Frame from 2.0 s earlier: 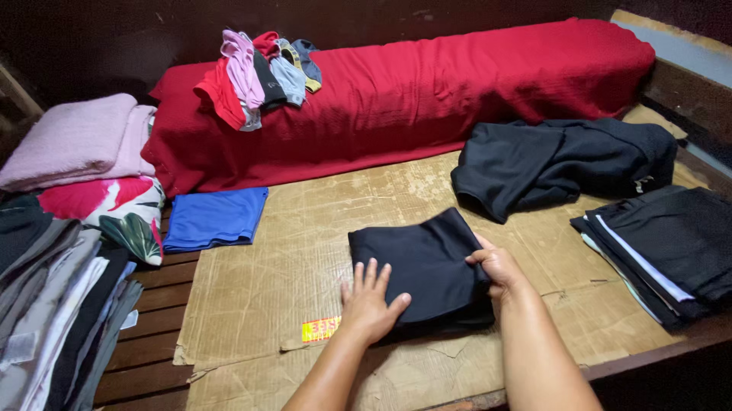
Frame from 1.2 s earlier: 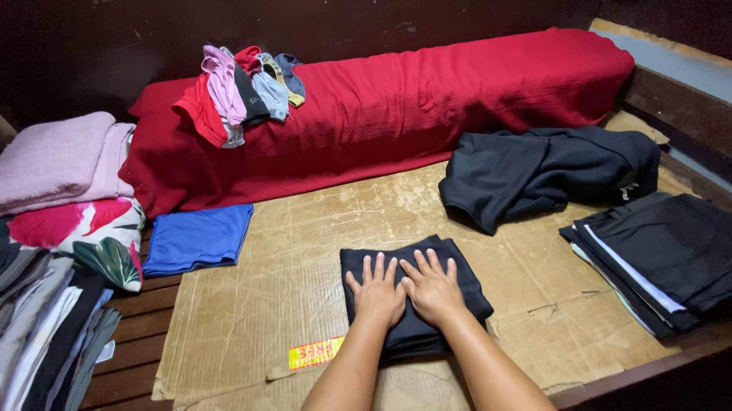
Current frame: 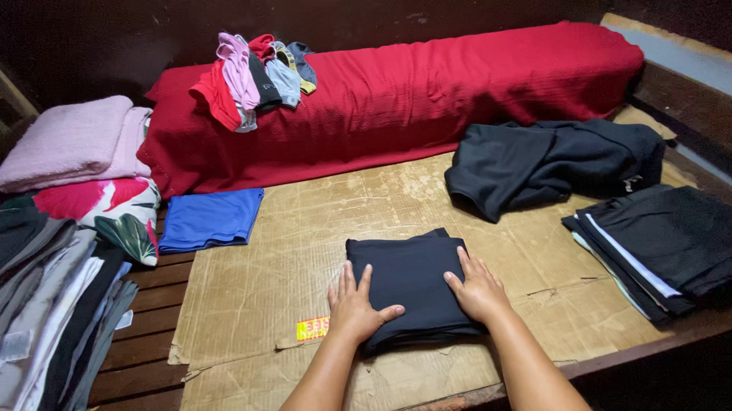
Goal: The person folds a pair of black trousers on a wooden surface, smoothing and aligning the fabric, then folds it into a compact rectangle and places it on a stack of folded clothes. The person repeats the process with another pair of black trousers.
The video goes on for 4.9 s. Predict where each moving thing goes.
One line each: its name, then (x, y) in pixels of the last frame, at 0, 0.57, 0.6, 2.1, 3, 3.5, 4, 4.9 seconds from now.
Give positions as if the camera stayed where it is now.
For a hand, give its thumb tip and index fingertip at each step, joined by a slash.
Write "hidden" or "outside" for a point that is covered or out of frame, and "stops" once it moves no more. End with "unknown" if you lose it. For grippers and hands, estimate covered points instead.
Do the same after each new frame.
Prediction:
black trousers: (414, 290) (416, 286) (415, 287) (408, 275) (378, 332) (375, 327) stops
left hand: (403, 313)/(365, 266) (394, 324)/(358, 283) (393, 324)/(355, 285) (385, 289)/(381, 277) (307, 297)/(311, 298) (360, 301)/(346, 274) (375, 317)/(348, 282) (386, 332)/(348, 282)
right hand: (445, 275)/(462, 247) (455, 291)/(475, 263) (454, 292)/(475, 263) (477, 304)/(464, 278) (405, 269)/(407, 263) (388, 286)/(396, 259) (407, 281)/(419, 261) (412, 271)/(419, 264)

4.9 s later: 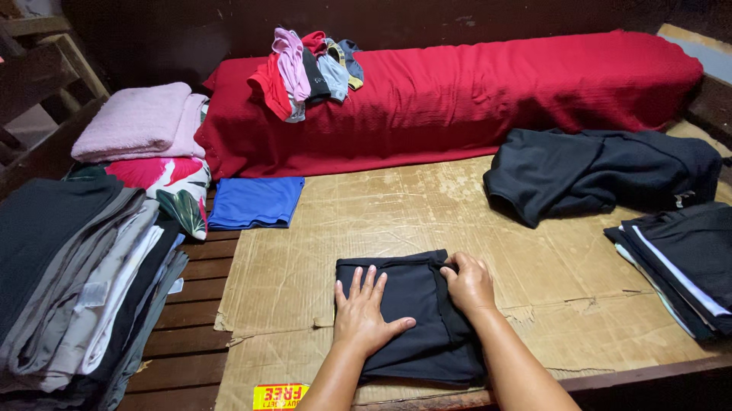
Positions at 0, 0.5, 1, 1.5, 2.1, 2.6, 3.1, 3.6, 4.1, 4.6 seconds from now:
left hand: (415, 324)/(380, 273) (412, 306)/(390, 274) (410, 305)/(388, 272) stops
right hand: (443, 270)/(450, 263) (406, 299)/(415, 268) stops

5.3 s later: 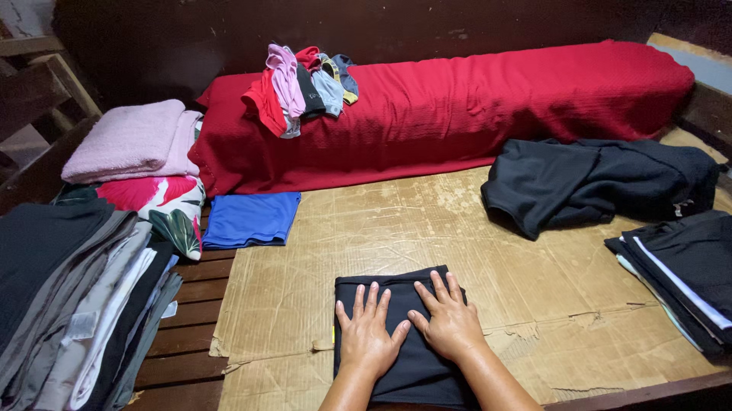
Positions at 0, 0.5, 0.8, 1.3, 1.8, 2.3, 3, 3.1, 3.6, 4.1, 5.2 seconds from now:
black trousers: (404, 336) (404, 336) (404, 336) (405, 337) (404, 338) (368, 327) (315, 327) (306, 324) (210, 299) (53, 295) outside
left hand: (408, 324)/(385, 289) (408, 323)/(385, 291) (406, 326)/(383, 292) (391, 327)/(366, 291) (369, 318)/(340, 285) (320, 309)/(294, 281) (261, 344)/(248, 304) (251, 346)/(237, 304) (136, 342)/(93, 289) outside outside
right hand: (410, 315)/(419, 284) (410, 316)/(419, 283) (411, 316)/(419, 284) (419, 315)/(438, 273) (429, 312)/(458, 274) (402, 288)/(415, 258) (342, 288)/(323, 274) (330, 284)/(315, 280) (250, 251)/(224, 244) (88, 222)/(61, 212) (28, 240)/outside

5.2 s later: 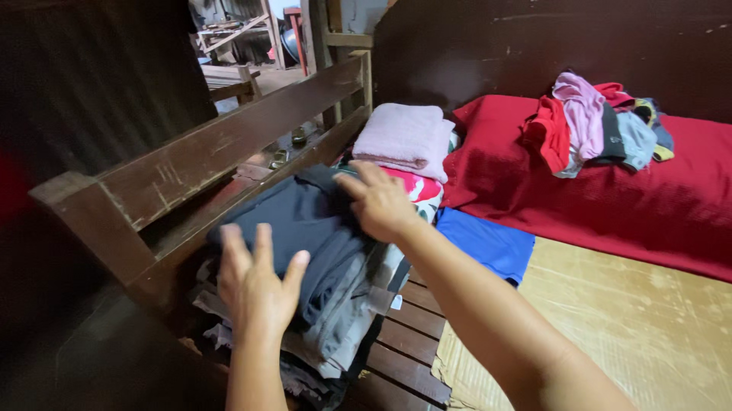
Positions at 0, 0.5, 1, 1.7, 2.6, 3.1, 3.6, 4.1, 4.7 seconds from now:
black trousers: (295, 228) (304, 237) (377, 242) stops
left hand: (306, 254)/(262, 221) (365, 278)/(321, 248) (437, 296)/(401, 256) (632, 390)/(601, 331) outside outside outside outside/(692, 398) outside
right hand: (355, 211)/(344, 179) (385, 252)/(391, 214) (510, 322)/(535, 276) outside outside outside outside outside outside

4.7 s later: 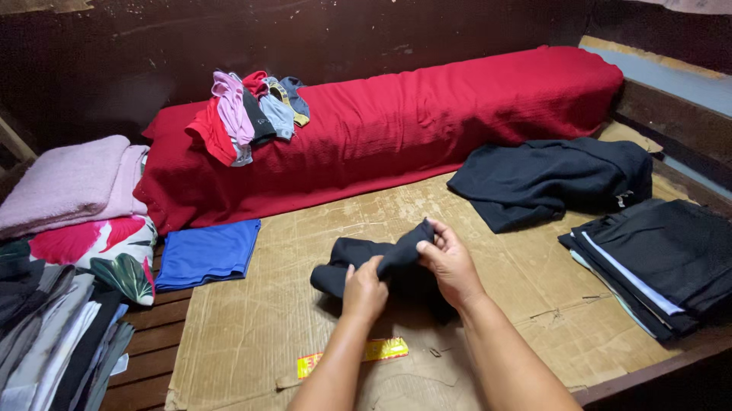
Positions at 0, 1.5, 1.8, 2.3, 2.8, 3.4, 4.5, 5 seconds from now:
black trousers: (387, 268) (358, 312) (358, 315) (379, 324) (375, 333) (373, 330) (371, 331) (351, 337)
left hand: (383, 278)/(384, 252) (363, 321)/(361, 302) (329, 305)/(336, 305) (240, 297)/(244, 292) (288, 338)/(261, 304) (223, 287)/(200, 264) (244, 345)/(248, 322) (209, 351)/(191, 335)
right hand: (422, 247)/(426, 222) (449, 269)/(422, 280) (409, 315)/(440, 303) (475, 295)/(463, 274) (383, 318)/(393, 277) (386, 318)/(388, 280) (404, 316)/(387, 283) (495, 267)/(478, 241)

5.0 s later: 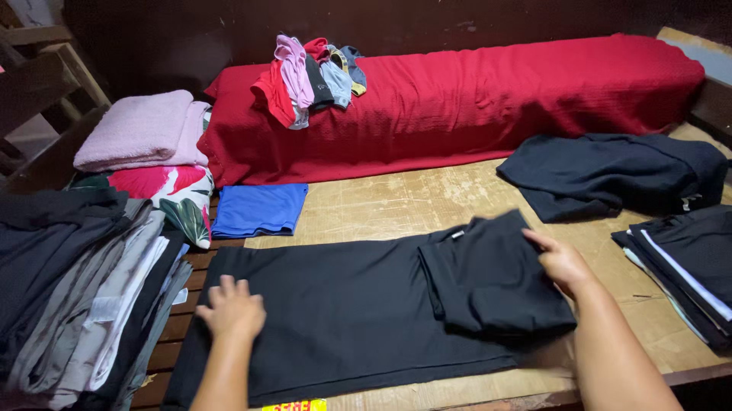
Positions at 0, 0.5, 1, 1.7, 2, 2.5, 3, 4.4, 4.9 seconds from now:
black trousers: (383, 311) (375, 312) (369, 315) (367, 318) (366, 316) (379, 305) (398, 308) (378, 311) (387, 310)
left hand: (256, 301)/(241, 284) (413, 302)/(399, 273) (413, 303)/(396, 273) (412, 302)/(396, 273) (377, 294)/(359, 267) (330, 289)/(307, 267) (303, 286)/(279, 266) (169, 290)/(163, 300) (359, 292)/(338, 259)
right hand: (540, 262)/(525, 235) (419, 300)/(432, 267) (450, 326)/(442, 294) (429, 320)/(432, 280) (451, 314)/(436, 282) (551, 257)/(569, 288) (635, 295)/(681, 281) (495, 293)/(512, 268) (473, 299)/(485, 271)

